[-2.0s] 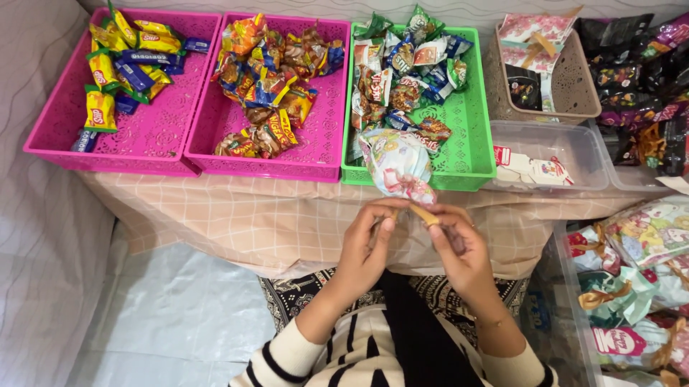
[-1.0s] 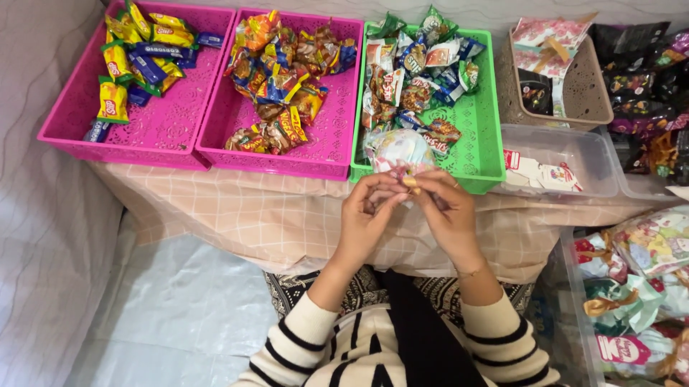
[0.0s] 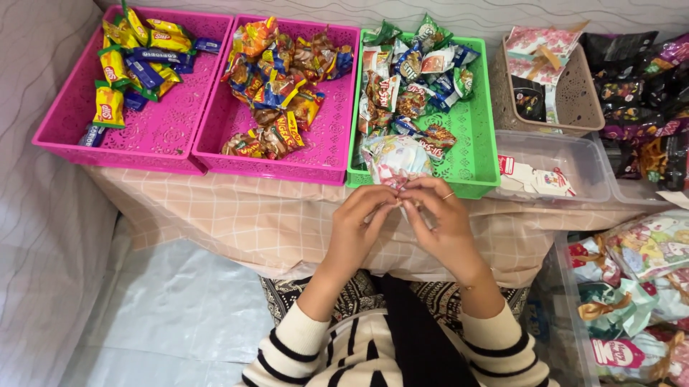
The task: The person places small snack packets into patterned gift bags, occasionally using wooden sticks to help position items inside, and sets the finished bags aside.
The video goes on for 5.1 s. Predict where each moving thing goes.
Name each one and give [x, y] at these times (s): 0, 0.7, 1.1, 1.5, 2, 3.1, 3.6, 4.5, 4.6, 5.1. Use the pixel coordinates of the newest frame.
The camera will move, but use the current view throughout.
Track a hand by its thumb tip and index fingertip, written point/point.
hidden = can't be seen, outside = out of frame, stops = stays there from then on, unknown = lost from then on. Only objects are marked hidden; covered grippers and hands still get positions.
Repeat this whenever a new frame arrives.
pastel gift bag with gold ribbon and blue tag: [398, 161] [398, 162] [394, 162] [395, 162] [398, 163] outside outside outside stops
left hand: [393, 204]/[396, 202] [399, 200]/[394, 195] [396, 198]/[390, 195] [394, 195]/[389, 194] [377, 187]/[363, 175] [400, 246]/[403, 221] [389, 233]/[391, 218] [389, 234]/[393, 224] [392, 236]/[398, 226] [378, 228]/[383, 224]
right hand: [405, 201]/[401, 195] [407, 203]/[411, 194] [406, 203]/[403, 200] [412, 198]/[413, 192] [444, 187]/[445, 179] outside outside [687, 298]/outside [654, 268]/outside [531, 90]/[541, 68]

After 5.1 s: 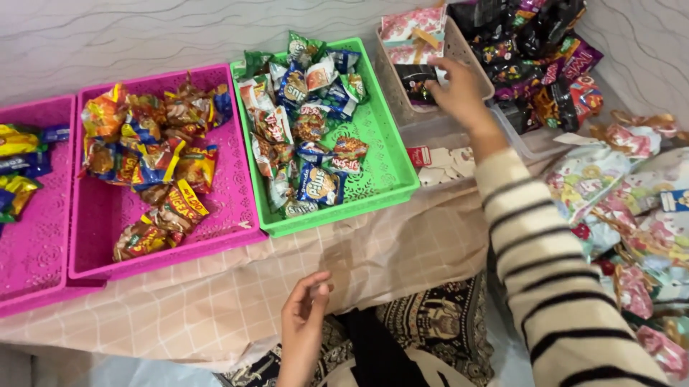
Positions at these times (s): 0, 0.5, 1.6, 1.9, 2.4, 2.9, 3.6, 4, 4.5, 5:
pastel gift bag with pink floral top: [415, 45] [415, 45] [414, 57] [420, 58] [450, 39] [448, 113] [482, 147] [490, 163] [494, 144] [469, 145]
black snack packet: [418, 83] [436, 28] hidden hidden hidden hidden hidden hidden hidden hidden
left hand: [324, 287]/[330, 275] [307, 281]/[313, 273] [348, 261]/[356, 257] [359, 268]/[365, 266] [415, 213]/[423, 201] [518, 180]/[488, 166] [462, 173]/[448, 185] [446, 169]/[448, 162] [465, 191]/[489, 148] [439, 153]/[436, 144]
right hand: [427, 83]/[428, 59] [449, 51]/[444, 25] [416, 63]/[417, 70] [428, 27]/[431, 26] [491, 17]/[498, 17] [480, 128]/[484, 126] [514, 141]/[515, 136] [511, 177]/[522, 172] [502, 225]/[481, 188] [498, 164]/[493, 170]

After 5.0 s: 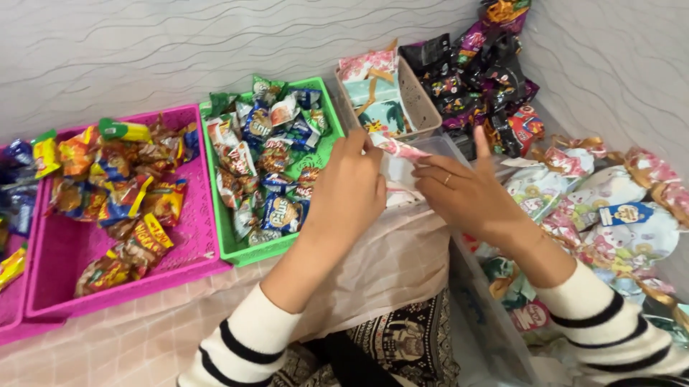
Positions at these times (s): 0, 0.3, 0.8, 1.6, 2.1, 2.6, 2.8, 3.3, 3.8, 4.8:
pastel gift bag with pink floral top: [398, 167] [402, 136] [413, 123] [386, 113] [368, 107] [306, 168] [292, 195] [275, 205] [290, 198] [293, 195]
red snack packet: [524, 126] [524, 126] [519, 118] [450, 111] [441, 134] [387, 180] hidden hidden hidden hidden
green snack packet: [317, 120] [317, 120] [317, 120] [317, 120] [317, 120] [317, 120] [317, 120] [317, 120] [314, 119] [313, 188]
left hand: [372, 175]/[369, 167] [361, 135]/[367, 134] [397, 123]/[415, 105] [407, 126]/[411, 124] [410, 136]/[402, 125] [358, 195]/[364, 158] [359, 228]/[371, 185] [319, 242]/[319, 197] [277, 213]/[262, 166] [290, 212]/[282, 214]
right hand: [427, 183]/[422, 188] [542, 74]/[535, 70] [510, 134]/[528, 104] [460, 113]/[480, 134] [440, 126]/[457, 145] [381, 203]/[402, 188] [365, 226]/[357, 190] [313, 232]/[304, 221] [314, 124]/[306, 112] [298, 193]/[300, 180]

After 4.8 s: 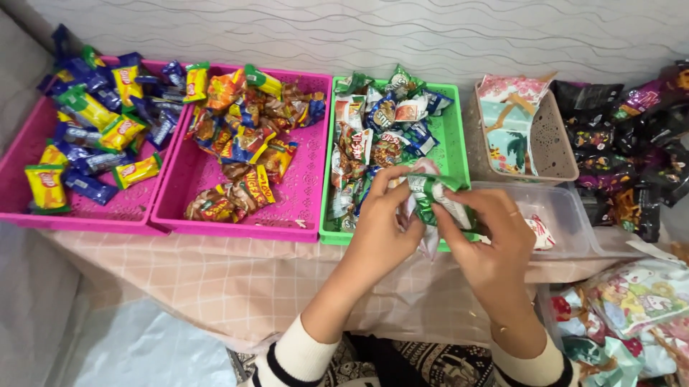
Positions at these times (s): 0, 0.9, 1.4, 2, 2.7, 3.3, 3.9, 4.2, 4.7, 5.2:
pastel gift bag with pink floral top: [423, 204] [349, 228] [315, 234] [252, 187] [270, 210] [263, 210] [255, 215] [257, 218] [276, 214] [256, 199]
green snack packet: [439, 202] [415, 227] hidden hidden [284, 216] [283, 216] [277, 220] [278, 224] [292, 215] [285, 207]
yellow and green Siip packet: [264, 82] [264, 82] [264, 82] [264, 82] [260, 79] [191, 73] [104, 192] stops
yellow and green Siip packet: [196, 82] [196, 82] [196, 82] [196, 82] [196, 82] [195, 94] [124, 145] stops
left hand: [412, 219]/[406, 219] [394, 265]/[416, 213] [366, 268]/[383, 224] [297, 239]/[300, 184] [253, 232]/[250, 189] [253, 232]/[249, 187] [243, 234]/[240, 193] [244, 241]/[237, 199] [266, 233]/[253, 182] [286, 239]/[277, 187]
right hand: [438, 206]/[449, 196] [419, 255]/[401, 218] [381, 260]/[368, 250] [311, 228]/[316, 231] [275, 99]/[261, 69] [195, 82]/[207, 74] [162, 96]/[150, 68] [227, 134]/[238, 123] [275, 199]/[272, 198] [305, 221]/[307, 221]

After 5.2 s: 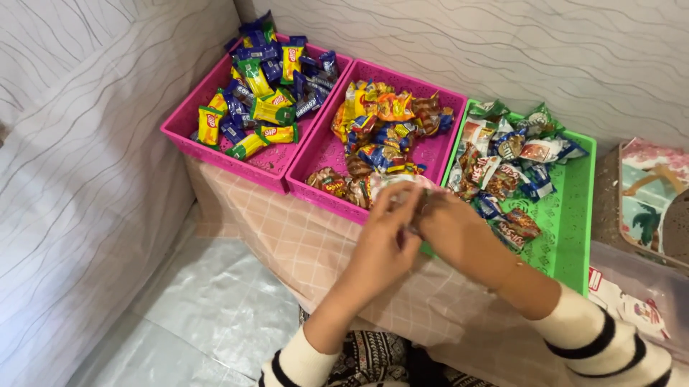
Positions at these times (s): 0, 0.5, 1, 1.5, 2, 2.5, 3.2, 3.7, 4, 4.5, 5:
pastel gift bag with pink floral top: [401, 191] [410, 194] [406, 198] [404, 217] [410, 215] [411, 209] [372, 201] [263, 132] [248, 138] [266, 147] [362, 201]
orange, yellow and blue snack packet: [396, 134] [396, 134] [427, 127] [425, 201] [439, 207] [446, 202] [334, 161] [243, 128] [227, 128] [245, 138] hidden
dark blue Goriorio packet: [309, 103] [309, 103] [309, 103] [309, 103] [309, 103] [309, 103] [309, 103] [309, 103] [307, 107] [335, 109] hidden
left hand: [413, 236]/[426, 187] [385, 213]/[397, 170] [379, 217]/[389, 172] [402, 225]/[400, 172] [416, 242]/[413, 184] [429, 258]/[428, 194] [400, 254]/[403, 192] [248, 155]/[244, 94] [239, 164]/[223, 99] [257, 174]/[245, 107] [413, 244]/[423, 171]
right hand: [422, 226]/[422, 226] [410, 151]/[406, 133] [449, 120]/[448, 114] [457, 192]/[458, 190] [451, 231]/[431, 222] [438, 235]/[438, 237] [421, 235]/[417, 236] [328, 80]/[313, 77] [306, 114]/[306, 109] [338, 114]/[383, 76] [416, 217]/[415, 209]

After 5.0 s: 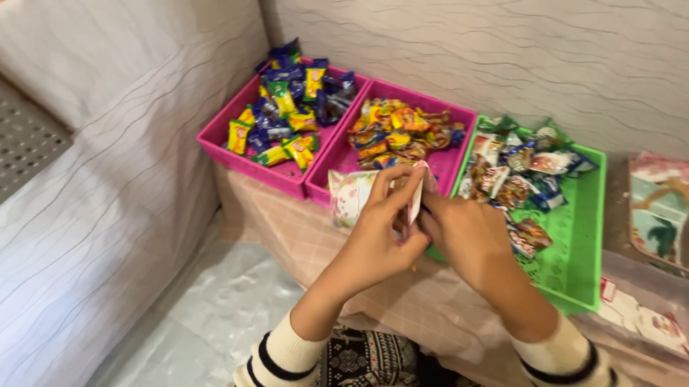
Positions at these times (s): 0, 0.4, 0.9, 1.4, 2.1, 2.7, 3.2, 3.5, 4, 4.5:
pastel gift bag with pink floral top: [371, 196] [503, 197] [565, 256] [588, 257] [598, 271] [580, 267] [579, 250] [573, 266] stops
left hand: [418, 235]/[426, 168] [524, 253]/[563, 195] [541, 300]/[555, 242] [550, 255]/[545, 257] [568, 253]/[562, 265] [571, 266]/[559, 264] [552, 259]/[550, 253] [550, 267]/[549, 261] [551, 271]/[550, 266] [552, 274]/[550, 269]
right hand: [422, 215]/[421, 208] [537, 226]/[545, 237] [591, 259]/[594, 271] [638, 264]/[620, 260] [644, 286]/[632, 283] [556, 284]/[579, 296] [548, 267]/[561, 266] [557, 306]/[562, 301] [546, 298]/[557, 297] [530, 299]/[554, 290]

